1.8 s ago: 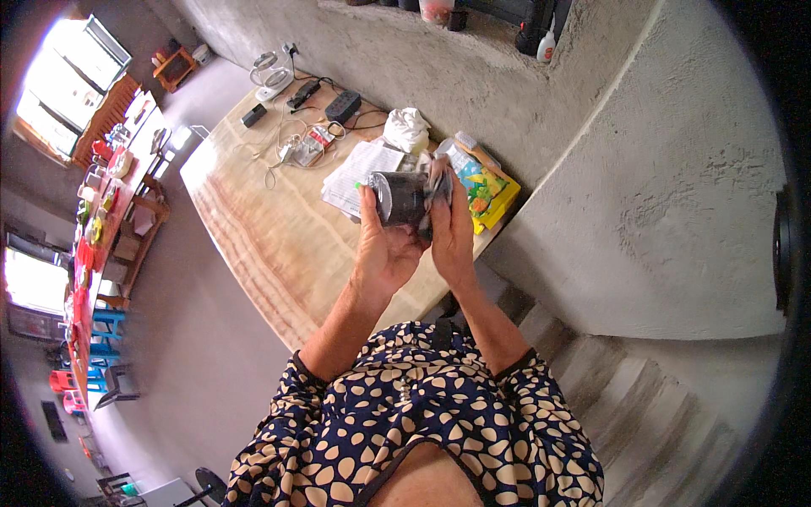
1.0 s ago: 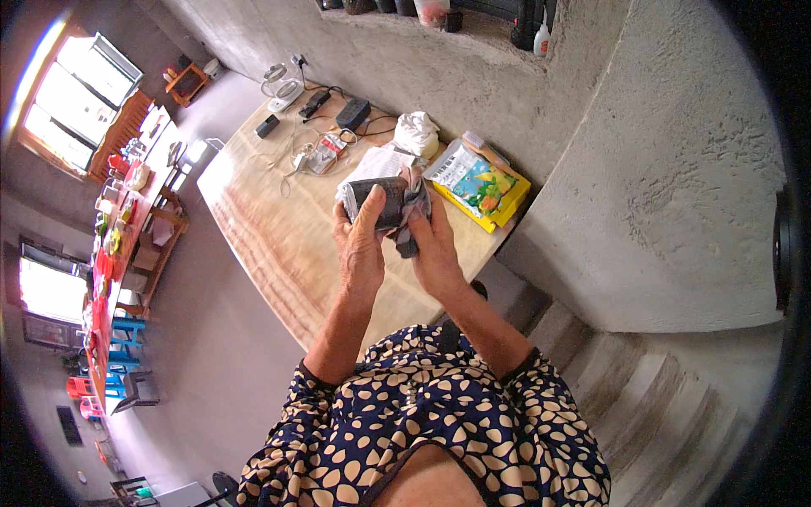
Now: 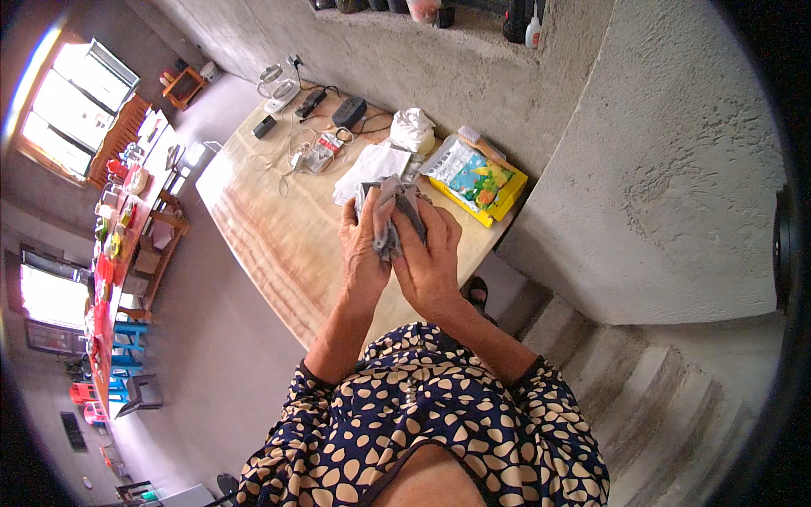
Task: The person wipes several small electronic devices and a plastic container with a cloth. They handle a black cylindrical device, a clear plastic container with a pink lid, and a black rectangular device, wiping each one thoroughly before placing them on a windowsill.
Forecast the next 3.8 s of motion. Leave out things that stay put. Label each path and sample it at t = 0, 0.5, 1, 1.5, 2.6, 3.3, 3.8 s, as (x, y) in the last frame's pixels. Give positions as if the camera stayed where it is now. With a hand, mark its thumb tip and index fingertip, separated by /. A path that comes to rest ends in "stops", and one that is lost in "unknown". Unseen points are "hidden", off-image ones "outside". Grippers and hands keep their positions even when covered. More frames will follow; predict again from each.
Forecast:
dark round jar with foil end: (378, 210) (396, 222) (398, 202) (382, 198) (421, 219) (427, 260) (431, 260)
gray patterned cloth: (395, 213) (395, 190) (414, 171) (386, 200) (430, 186) (411, 254) (439, 231)
left hand: (371, 194)/(376, 188) (382, 200)/(392, 193) (381, 192)/(400, 182) (354, 182)/(394, 175) (431, 225)/(407, 187) (441, 288)/(410, 193) (438, 291)/(401, 191)
right hand: (399, 251)/(402, 213) (406, 195)/(404, 181) (426, 190)/(413, 165) (391, 238)/(387, 206) (446, 181)/(433, 186) (426, 263)/(416, 252) (442, 220)/(438, 233)

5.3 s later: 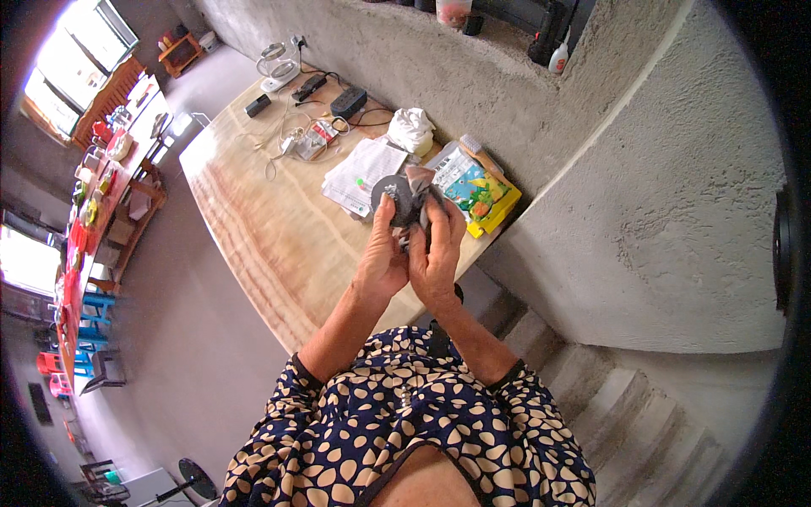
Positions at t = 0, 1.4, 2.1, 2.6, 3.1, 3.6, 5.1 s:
dark round jar with foil end: (394, 203) (445, 159) (465, 109) (497, 34) (502, 28) stops
gray patterned cloth: (419, 200) (467, 150) (495, 151) (512, 169) (519, 188) (523, 185) (424, 208)
black flashlight with red switch: (547, 35) (547, 35) (547, 35) (547, 35) (547, 35) (546, 31) (424, 174)
left hand: (382, 196)/(420, 200) (435, 159)/(450, 157) (485, 124)/(461, 103) (513, 48)/(482, 23) (513, 38)/(483, 14) (551, 42)/(537, 24) (417, 179)/(434, 172)
right hand: (417, 228)/(430, 197) (474, 133)/(463, 124) (504, 137)/(487, 133) (520, 160)/(508, 158) (526, 179)/(513, 174) (531, 175)/(516, 168) (420, 223)/(440, 200)

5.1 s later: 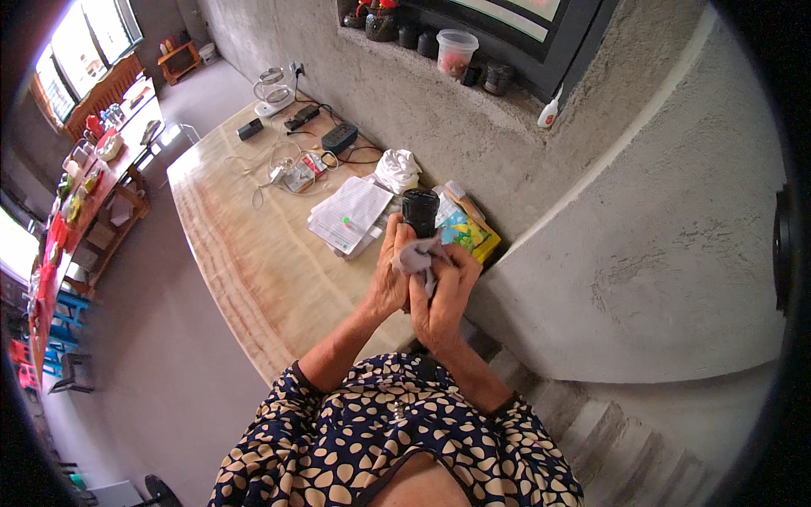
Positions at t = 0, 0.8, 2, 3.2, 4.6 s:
gray patterned cloth: (419, 259) (397, 242) (412, 243) (396, 266) (382, 261)
black flashlight with red switch: (419, 226) (393, 238) (415, 254) (375, 228) (353, 227)
left hand: (414, 231)/(428, 224) (369, 220)/(395, 218) (425, 277)/(424, 250) (357, 210)/(376, 216) (336, 200)/(348, 202)
right hand: (415, 272)/(435, 253) (402, 263)/(414, 231) (418, 231)/(412, 216) (401, 280)/(408, 251) (391, 266)/(398, 247)

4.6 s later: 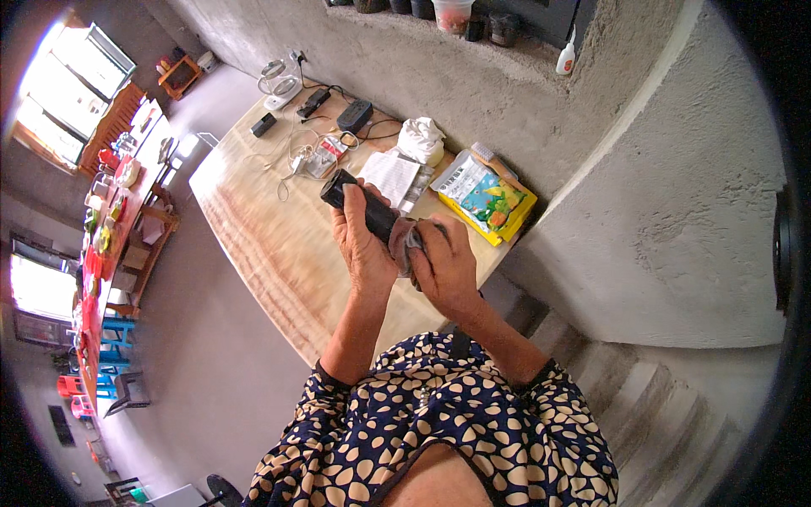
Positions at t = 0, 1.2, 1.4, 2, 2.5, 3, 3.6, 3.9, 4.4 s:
gray patterned cloth: (407, 243) (393, 204) (400, 248) (406, 252) (421, 259) (408, 263) (414, 229) (428, 261) (436, 258)
black flashlight with red switch: (369, 213) (383, 212) (383, 226) (383, 225) (376, 222) (376, 225) (392, 237) (370, 232) (382, 235)
left hand: (346, 188)/(361, 186) (357, 208)/(399, 188) (343, 207)/(382, 194) (340, 203)/(374, 183) (324, 211)/(359, 189) (330, 209)/(372, 198) (341, 210)/(383, 193) (314, 203)/(358, 187) (359, 200)/(364, 194)
right hand: (418, 248)/(423, 227) (395, 239)/(405, 187) (413, 273)/(408, 230) (420, 266)/(414, 224) (422, 264)/(429, 236) (413, 263)/(414, 236) (412, 207)/(409, 205) (433, 253)/(429, 243) (430, 248)/(430, 233)

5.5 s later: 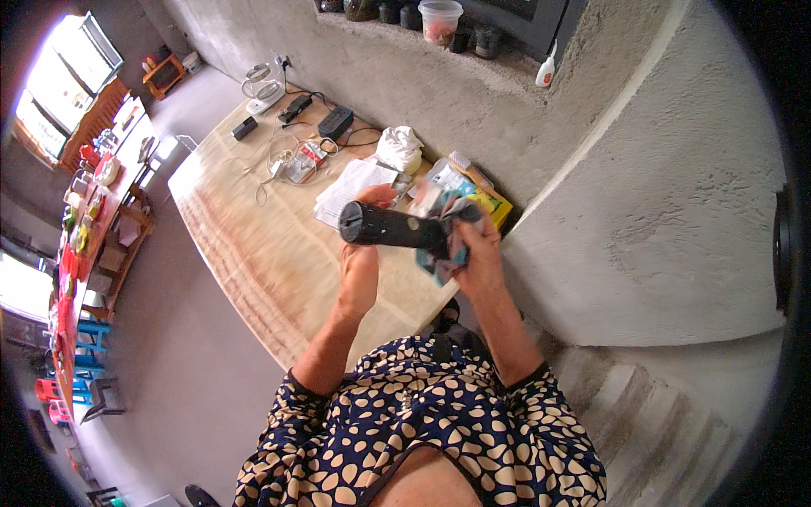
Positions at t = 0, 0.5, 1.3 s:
gray patterned cloth: (447, 231) (450, 218) (457, 187)
black flashlight with red switch: (399, 229) (426, 259) (432, 246)
left hand: (349, 234)/(382, 192) (415, 268)/(431, 264) (430, 293)/(417, 250)
right hand: (454, 223)/(458, 204) (455, 233)/(454, 213) (458, 190)/(465, 177)

